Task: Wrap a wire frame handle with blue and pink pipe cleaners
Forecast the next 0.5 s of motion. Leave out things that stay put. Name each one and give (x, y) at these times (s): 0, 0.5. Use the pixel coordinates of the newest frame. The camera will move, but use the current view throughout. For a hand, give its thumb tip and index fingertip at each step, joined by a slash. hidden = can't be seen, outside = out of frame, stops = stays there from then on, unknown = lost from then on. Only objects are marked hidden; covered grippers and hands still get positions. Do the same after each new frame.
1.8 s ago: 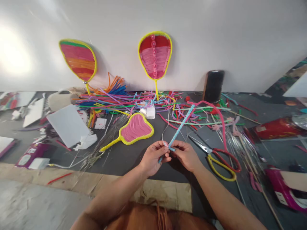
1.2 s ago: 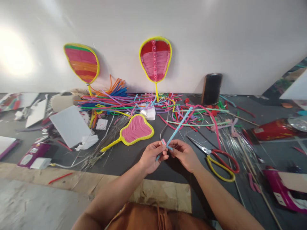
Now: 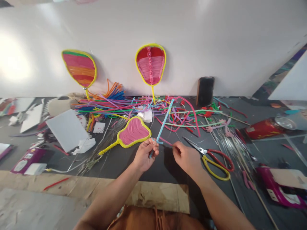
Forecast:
wire fan frame with blue stem and pink pipe cleaner: (165, 121) (175, 125)
short pink pipe cleaner piece: (166, 141) (173, 140)
left hand: (156, 142)/(154, 143) (163, 147)/(161, 148)
right hand: (175, 147)/(172, 148) (166, 149)/(167, 151)

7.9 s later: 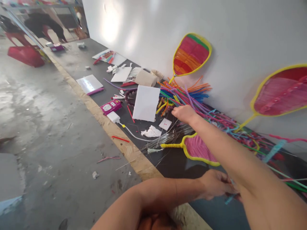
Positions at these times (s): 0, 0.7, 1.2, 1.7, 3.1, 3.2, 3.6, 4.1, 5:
wire fan frame with blue stem and pink pipe cleaner: (267, 158) (255, 170) (267, 165) (303, 178) outside outside outside outside (286, 171)
thin silver wire: (172, 121) (240, 110) outside (279, 210) (278, 215) (275, 214) (274, 217) (274, 218) (300, 213)
left hand: (245, 192)/(239, 192) (247, 189)/(235, 187) (262, 197)/(245, 189) (292, 216)/(268, 205) (284, 225)/(265, 216) (287, 229)/(266, 219) outside/(263, 216) outside/(262, 215) (269, 197)/(251, 191)
right hand: (177, 112)/(175, 114) (273, 69)/(278, 68) outside (290, 218)/(274, 207) (289, 224)/(275, 214) (287, 225)/(273, 215) (284, 224)/(273, 217) (285, 225)/(272, 216) outside

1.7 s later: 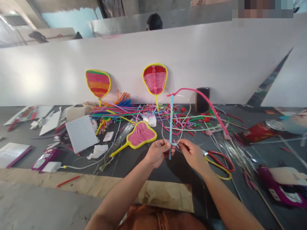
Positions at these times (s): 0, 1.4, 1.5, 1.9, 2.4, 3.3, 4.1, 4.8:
wire fan frame with blue stem and pink pipe cleaner: (171, 121) (184, 130) (187, 131) (186, 131) (185, 131) (168, 122) (171, 120) (163, 120)
thin silver wire: (177, 144) (181, 146) (181, 147) (180, 149) (180, 149) (188, 137) (174, 142) (174, 141)
left hand: (172, 143)/(171, 145) (178, 150)/(176, 153) (179, 151)/(177, 154) (179, 151)/(176, 153) (179, 151)/(175, 153) (167, 141)/(164, 144) (168, 140)/(166, 143) (166, 139)/(164, 141)
right hand: (180, 144)/(176, 144) (187, 146)/(179, 147) (187, 148)/(179, 149) (186, 148)/(178, 149) (186, 149)/(177, 149) (203, 136)/(200, 132) (181, 143)/(181, 144) (181, 143)/(181, 146)

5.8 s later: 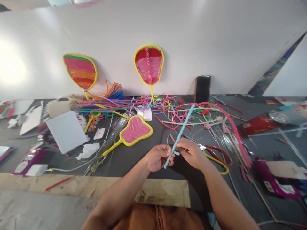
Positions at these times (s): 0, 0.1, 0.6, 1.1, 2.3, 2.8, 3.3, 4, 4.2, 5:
wire fan frame with blue stem and pink pipe cleaner: (183, 128) (183, 128) (183, 129) (176, 127) (171, 118) (169, 115) (165, 116) (160, 121) (154, 117) (174, 122)
thin silver wire: hidden hidden hidden hidden (163, 142) (161, 138) (161, 136) (157, 129) (157, 126) (169, 129)
left hand: (174, 151)/(170, 152) (174, 151)/(170, 152) (173, 151)/(171, 152) (171, 145)/(169, 148) (162, 140)/(161, 140) (163, 140)/(162, 141) (160, 138)/(159, 138) (158, 136)/(157, 137) (154, 133)/(151, 134) (164, 143)/(164, 142)
right hand: (177, 147)/(174, 152) (177, 147)/(175, 153) (178, 148)/(175, 154) (175, 149)/(171, 145) (166, 145)/(166, 148) (164, 136)/(164, 138) (167, 136)/(161, 133) (162, 121)/(163, 123) (168, 124)/(165, 123) (179, 117)/(172, 117)

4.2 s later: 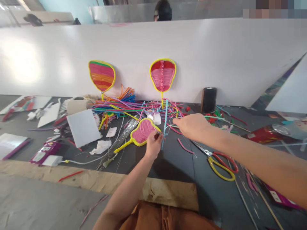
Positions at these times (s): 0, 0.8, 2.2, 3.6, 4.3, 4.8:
wire fan frame with blue stem and pink pipe cleaner: (166, 119) (185, 125) (185, 124) (175, 118) (182, 116) (176, 118)
thin silver wire: (169, 127) (181, 130) hidden hidden hidden hidden
left hand: (165, 133)/(162, 135) (175, 144)/(174, 143) (179, 145)/(174, 146) (175, 139)/(169, 138) (179, 143)/(178, 139) (177, 140)/(175, 140)
right hand: (180, 126)/(176, 125) (191, 120)/(185, 119) (179, 138)/(180, 138) (174, 144)/(171, 142) (181, 143)/(181, 149) (179, 145)/(175, 146)

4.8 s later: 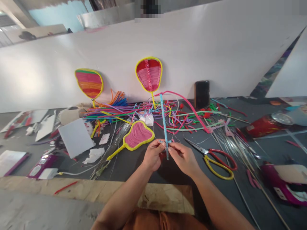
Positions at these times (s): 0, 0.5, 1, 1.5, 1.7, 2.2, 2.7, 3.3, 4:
wire fan frame with blue stem and pink pipe cleaner: (164, 119) (164, 120) (171, 120) (165, 119) (170, 120) (170, 120) (178, 121) (169, 118) (167, 117)
right hand: (169, 148)/(166, 149) (167, 149)/(164, 147) (170, 147)/(166, 147) (169, 148)/(167, 143) (171, 144)/(169, 143) (169, 147)/(168, 148) (174, 145)/(170, 146) (168, 146)/(165, 147) (169, 147)/(168, 145)

